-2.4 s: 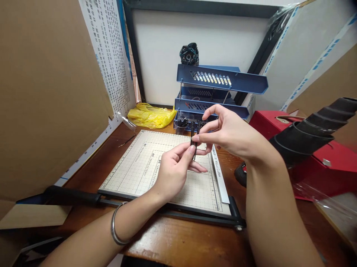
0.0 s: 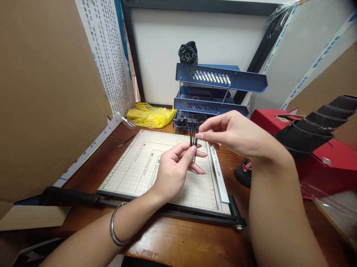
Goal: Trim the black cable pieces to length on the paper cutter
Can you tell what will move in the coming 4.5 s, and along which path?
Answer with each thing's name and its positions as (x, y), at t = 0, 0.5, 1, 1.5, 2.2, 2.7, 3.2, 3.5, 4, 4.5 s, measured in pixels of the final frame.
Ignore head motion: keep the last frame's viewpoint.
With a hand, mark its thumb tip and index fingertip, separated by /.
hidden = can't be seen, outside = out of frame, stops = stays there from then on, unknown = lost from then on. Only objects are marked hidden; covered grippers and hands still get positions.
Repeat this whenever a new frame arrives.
bunch of black cable pieces: (194, 139) (197, 143) (199, 141) (198, 140) (197, 139) (198, 141) (203, 144) (204, 145) (197, 141) (198, 142)
left hand: (198, 146)/(200, 149) (202, 150)/(204, 152) (203, 151)/(206, 152) (202, 149)/(205, 152) (201, 148)/(206, 150) (203, 149)/(204, 151) (207, 155)/(209, 155) (207, 157)/(211, 155) (203, 152)/(203, 153) (203, 153)/(206, 154)
right hand: (194, 139)/(198, 141) (193, 142)/(198, 140) (194, 128)/(198, 131) (198, 111)/(199, 129) (191, 142)/(203, 153) (189, 131)/(197, 134) (199, 133)/(211, 141) (198, 133)/(212, 145) (199, 126)/(217, 143) (194, 131)/(205, 139)

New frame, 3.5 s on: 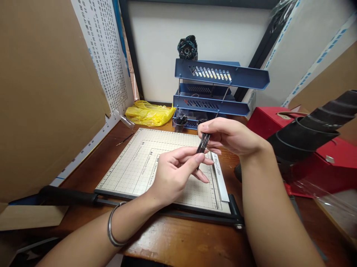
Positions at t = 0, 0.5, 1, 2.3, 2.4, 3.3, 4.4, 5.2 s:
bunch of black cable pieces: (204, 143) (196, 139) (197, 140) (196, 140) (195, 140) (203, 143) (198, 139) (179, 126)
left hand: (207, 156)/(211, 154) (202, 150)/(203, 151) (203, 152)/(206, 152) (202, 150)/(204, 152) (201, 149)/(203, 151) (208, 155)/(208, 155) (204, 149)/(203, 146) (185, 132)/(185, 133)
right hand: (198, 131)/(212, 143) (198, 122)/(217, 141) (193, 128)/(205, 137) (190, 129)/(198, 135) (190, 129)/(199, 135) (202, 120)/(206, 123) (203, 120)/(212, 129) (208, 129)/(214, 133)

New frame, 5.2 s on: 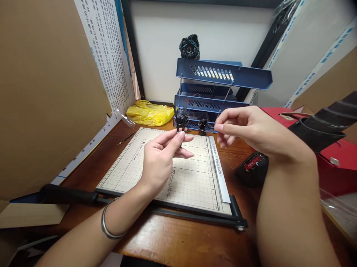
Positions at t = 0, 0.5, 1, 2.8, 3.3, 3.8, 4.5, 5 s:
bunch of black cable pieces: (181, 126) (183, 133) (178, 125) hidden hidden hidden hidden hidden
single black cable piece: (211, 125) (198, 139) (194, 162) (199, 167) (199, 167) (199, 167) (203, 173) (202, 173)
left hand: (186, 132)/(186, 133) (192, 137)/(189, 136) (182, 131)/(181, 129) unknown
right hand: (210, 129)/(216, 133) (201, 146)/(200, 147) (201, 165)/(201, 164) (221, 100)/(223, 115) (233, 94)/(229, 112) (229, 95)/(227, 113) outside/(348, 167) (277, 198)/(291, 182)

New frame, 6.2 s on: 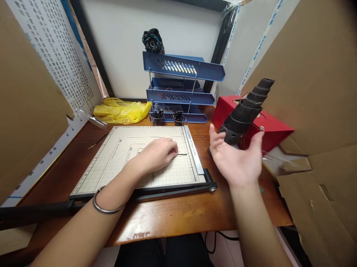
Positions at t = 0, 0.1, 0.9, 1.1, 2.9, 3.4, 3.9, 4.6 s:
single black cable piece: (178, 154) (178, 155) (174, 155) stops
black heat gun: (234, 130) (234, 130) (236, 127) (223, 127) hidden (206, 77) (208, 75) (204, 78)
left hand: (175, 153)/(176, 156) (175, 153)/(176, 156) (166, 154)/(167, 155) (165, 155)/(168, 157) (177, 175)/(164, 154) stops
right hand: (266, 127)/(219, 127) (264, 128)/(226, 118) (247, 129)/(224, 118) (237, 126)/(213, 117) unknown

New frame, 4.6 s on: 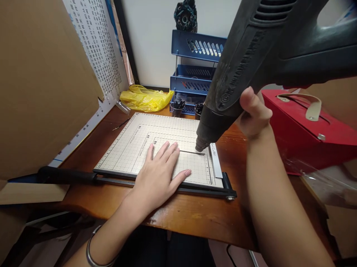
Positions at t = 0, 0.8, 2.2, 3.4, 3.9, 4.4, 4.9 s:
single black cable piece: (190, 152) (189, 151) (189, 152) (191, 148) (191, 148) (193, 149) (197, 148)
black heat gun: (250, 56) (255, 56) (258, 52) (273, 64) (270, 82) (269, 104) (269, 119)
right hand: (244, 88)/(222, 85) (254, 85)/(230, 90) (252, 87)/(228, 85) (331, 50)/(266, 43) (310, 75)/(265, 70) unknown

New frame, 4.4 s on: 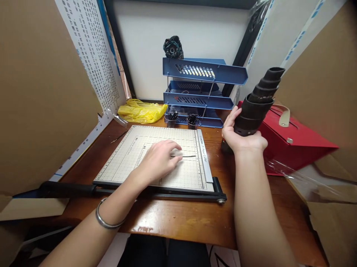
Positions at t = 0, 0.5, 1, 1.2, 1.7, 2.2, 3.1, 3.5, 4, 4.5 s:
single black cable piece: (185, 156) (189, 155) (192, 124) (190, 127) (189, 134) (187, 147) (184, 149) (183, 147) (182, 148) (182, 141)
black heat gun: (245, 115) (249, 126) stops
left hand: (180, 157)/(181, 153) (186, 153)/(185, 157) (191, 127)/(192, 125) (187, 132)/(186, 129) (184, 138)/(181, 135) (185, 138)/(187, 141) (183, 134)/(184, 144) (182, 136)/(184, 143) (184, 137)/(187, 140) (180, 133)/(182, 138)

